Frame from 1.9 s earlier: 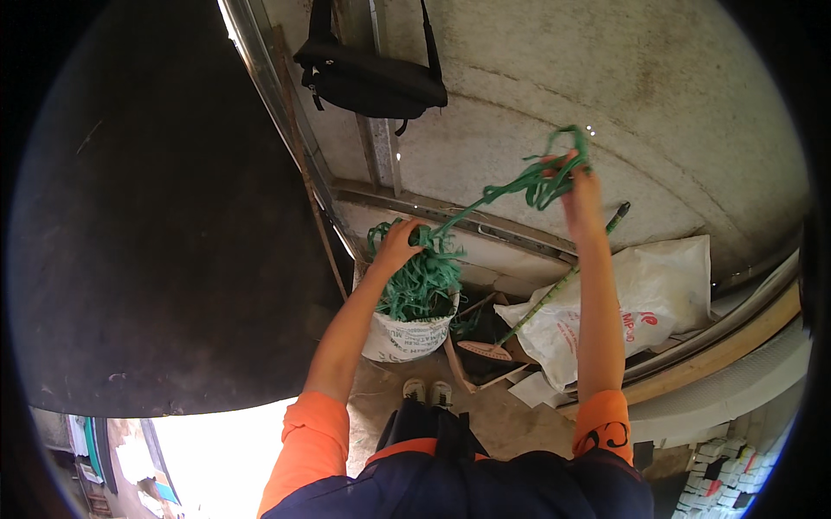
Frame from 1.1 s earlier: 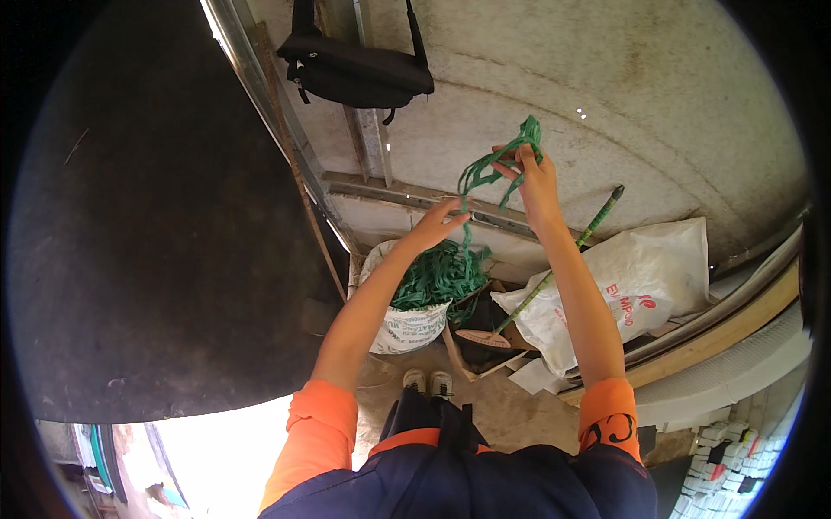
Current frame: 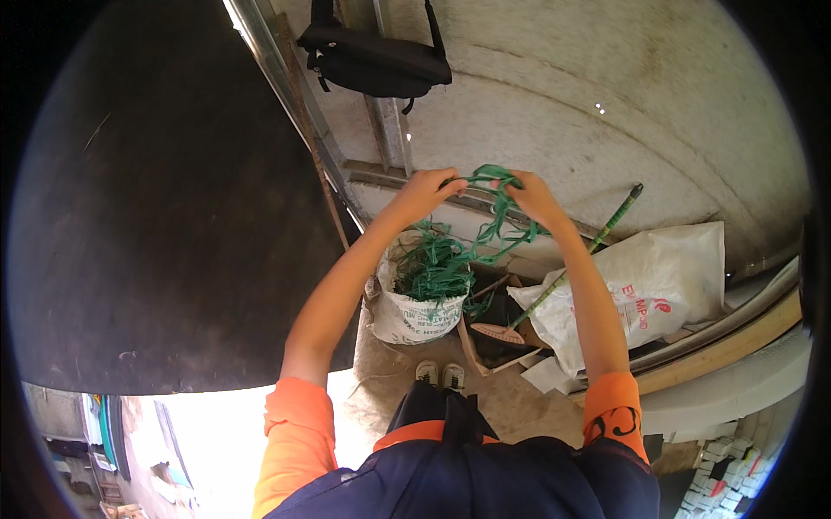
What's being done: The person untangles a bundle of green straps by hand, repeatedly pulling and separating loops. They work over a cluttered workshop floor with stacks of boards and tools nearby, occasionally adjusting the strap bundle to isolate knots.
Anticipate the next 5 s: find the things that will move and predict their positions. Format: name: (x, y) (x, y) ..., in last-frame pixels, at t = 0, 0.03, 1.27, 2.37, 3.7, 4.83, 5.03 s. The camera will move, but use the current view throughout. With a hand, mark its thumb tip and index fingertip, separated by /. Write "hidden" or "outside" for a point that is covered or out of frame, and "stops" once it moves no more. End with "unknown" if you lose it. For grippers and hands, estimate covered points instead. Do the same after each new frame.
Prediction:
bundle of green plastic straps: (496, 201) (497, 198) (273, 374) (184, 517) (88, 401) (68, 389) (70, 398)
left hand: (457, 182)/(451, 189) (452, 186)/(446, 194) (238, 421)/(228, 392) outside (84, 409)/(86, 409) (66, 399)/(66, 400) (68, 407)/(69, 408)
right hand: (502, 186)/(497, 177) (508, 185)/(502, 177) (283, 339)/(294, 343) (173, 507)/(177, 507) (83, 391)/(84, 388) (66, 384)/(66, 385) (68, 395)/(68, 396)

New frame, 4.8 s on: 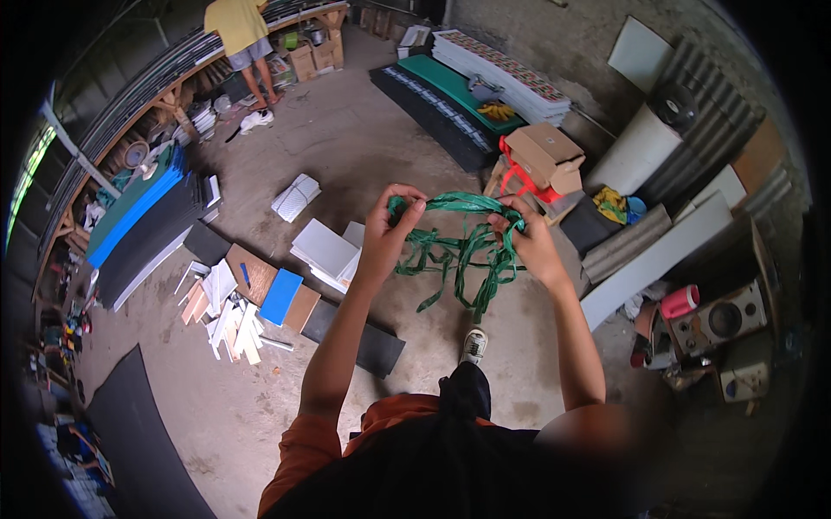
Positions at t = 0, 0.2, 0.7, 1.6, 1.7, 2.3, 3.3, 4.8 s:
bundle of green plastic straps: (465, 244) (443, 185) (316, 174) (264, 182) (267, 179) (300, 164) (323, 176) (317, 232)
left hand: (421, 203)/(420, 202) (402, 162)/(400, 162) (283, 180)/(280, 184) (265, 193)/(267, 198) (269, 189)/(271, 194) (318, 165)/(316, 170) (351, 169)/(351, 173) (332, 228)/(335, 230)
right hand: (496, 222)/(493, 211) (464, 164)/(461, 157) (314, 151)/(312, 152) (245, 187)/(239, 196) (248, 183)/(242, 193) (276, 170)/(274, 174) (296, 185)/(295, 191) (284, 249)/(284, 252)

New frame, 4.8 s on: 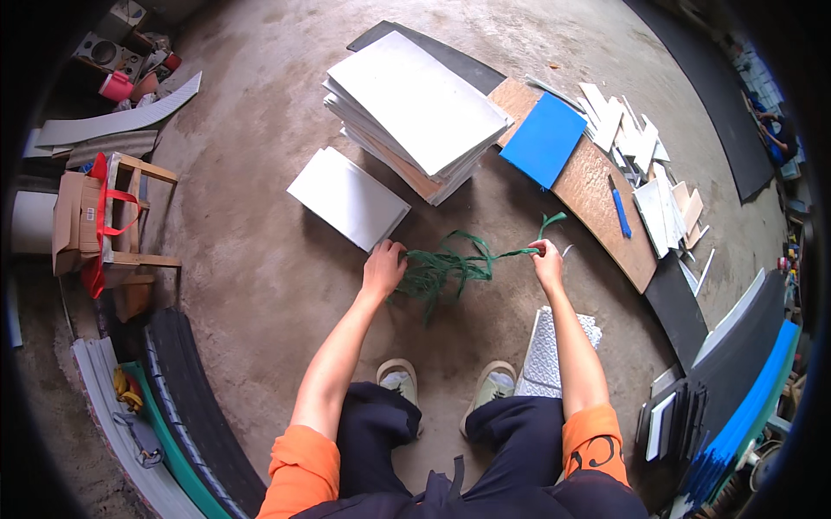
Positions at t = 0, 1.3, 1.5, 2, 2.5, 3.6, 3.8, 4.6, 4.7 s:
bundle of green plastic straps: (448, 266) (479, 249) (484, 256) (500, 248) (497, 256) (505, 256) (499, 253) (485, 250) (492, 252)
left hand: (406, 257)/(402, 250) (445, 172)/(445, 172) (486, 188)/(488, 183) (461, 186)/(471, 177) (473, 178)/(486, 170) (499, 167)/(502, 164) (482, 167)/(485, 164) (422, 237)/(417, 226) (449, 246)/(448, 236)
right hand: (533, 251)/(533, 245) (580, 204)/(597, 186) (518, 208)/(525, 174) (585, 186)/(578, 184) (492, 210)/(497, 177) (577, 183)/(571, 180) (583, 183)/(575, 183) (566, 240)/(563, 244) (563, 231)/(556, 236)

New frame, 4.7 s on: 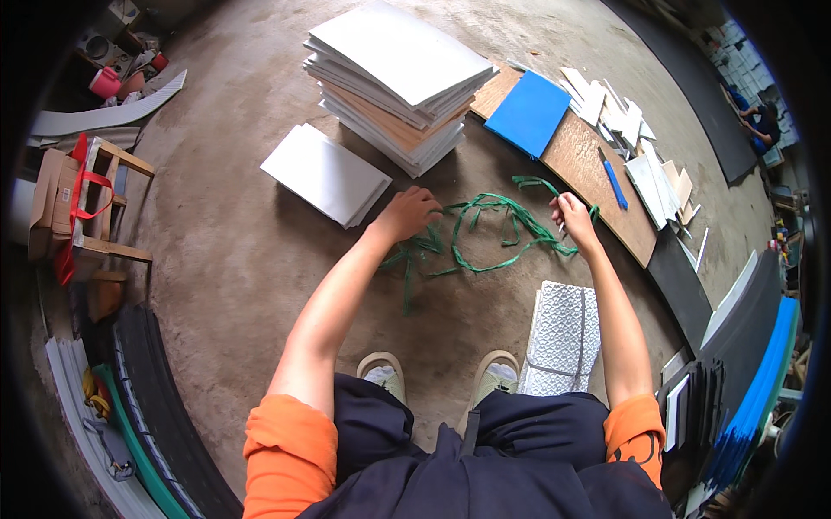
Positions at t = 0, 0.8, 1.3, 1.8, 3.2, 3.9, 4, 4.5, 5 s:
bundle of green plastic straps: (483, 227) (460, 230) (465, 226) (485, 216) (478, 212) (478, 209) (474, 210) (478, 207) (500, 203)
left hand: (435, 217)/(434, 208) (475, 157)/(474, 151) (482, 175)/(477, 168) (504, 143)/(497, 138) (505, 88)/(505, 81) (462, 111)/(458, 101) (467, 152)/(459, 137) (385, 171)/(379, 170) (445, 197)/(444, 179)
right hand: (559, 198)/(551, 205) (490, 202)/(482, 199) (489, 158)/(484, 155) (514, 136)/(508, 135) (531, 90)/(523, 85) (554, 106)/(548, 105) (513, 140)/(517, 131) (568, 185)/(574, 187) (556, 159)/(553, 170)

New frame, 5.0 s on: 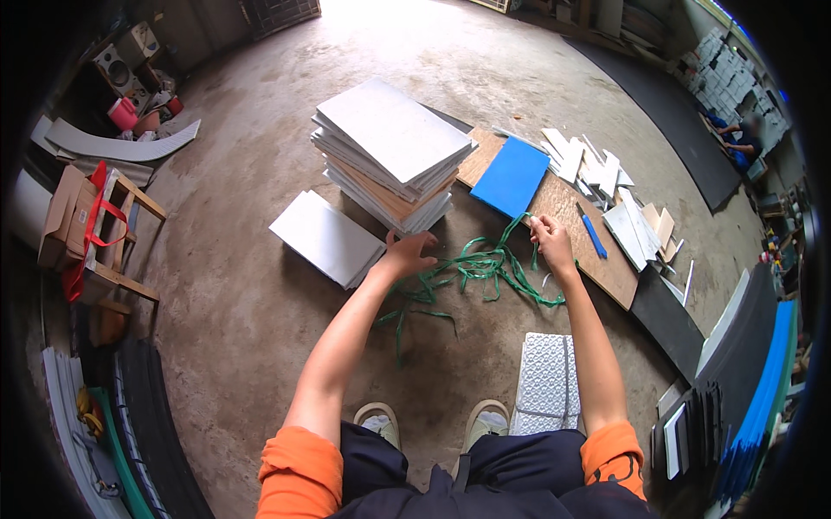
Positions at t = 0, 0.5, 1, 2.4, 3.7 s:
bundle of green plastic straps: (480, 263) (506, 257) (474, 258) (463, 268) (481, 271)
left hand: (431, 260)/(430, 244) (489, 237)/(484, 236) (462, 220)/(457, 213) (428, 238)/(415, 228) (467, 234)/(470, 238)
right hand: (529, 218)/(527, 229) (555, 207)/(548, 220) (505, 231)/(525, 199) (501, 240)/(507, 235) (562, 281)/(560, 286)

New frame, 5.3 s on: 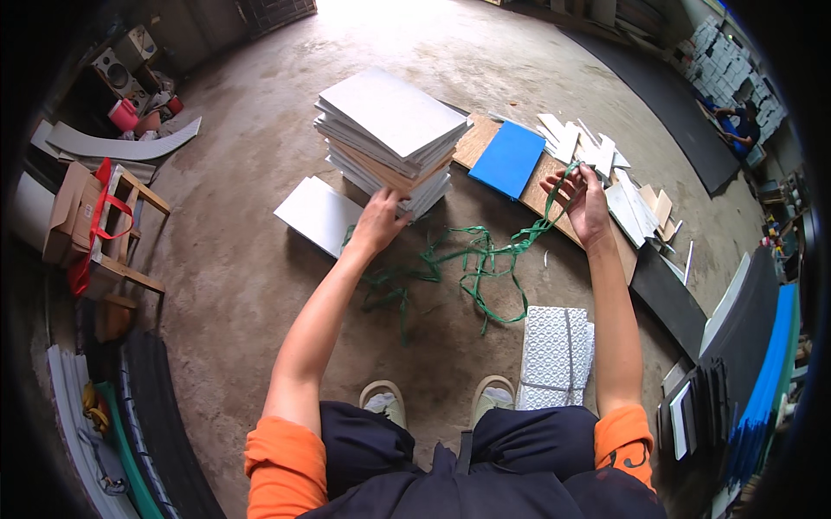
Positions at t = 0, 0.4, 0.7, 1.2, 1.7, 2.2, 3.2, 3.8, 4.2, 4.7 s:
bundle of green plastic straps: (480, 257) (511, 251) (513, 246) (471, 244) (450, 250) (454, 250) (459, 277) (472, 270) (465, 263) (449, 262)
left hand: (410, 214)/(406, 197) (530, 236)/(510, 224) (530, 243)/(523, 226) (472, 199)/(463, 193) (477, 199)/(467, 182) (482, 189)/(481, 188) (355, 242)/(346, 228) (469, 272)/(456, 274) (471, 235)/(457, 233) (411, 208)/(403, 208)
right hand: (585, 166)/(571, 175) (610, 150)/(592, 153) (621, 159)/(607, 163) (586, 169)/(583, 170) (476, 211)/(475, 199) (491, 185)/(486, 186) (578, 256)/(576, 263) (590, 251)/(586, 257) (497, 251)/(501, 220) (525, 214)/(522, 217)

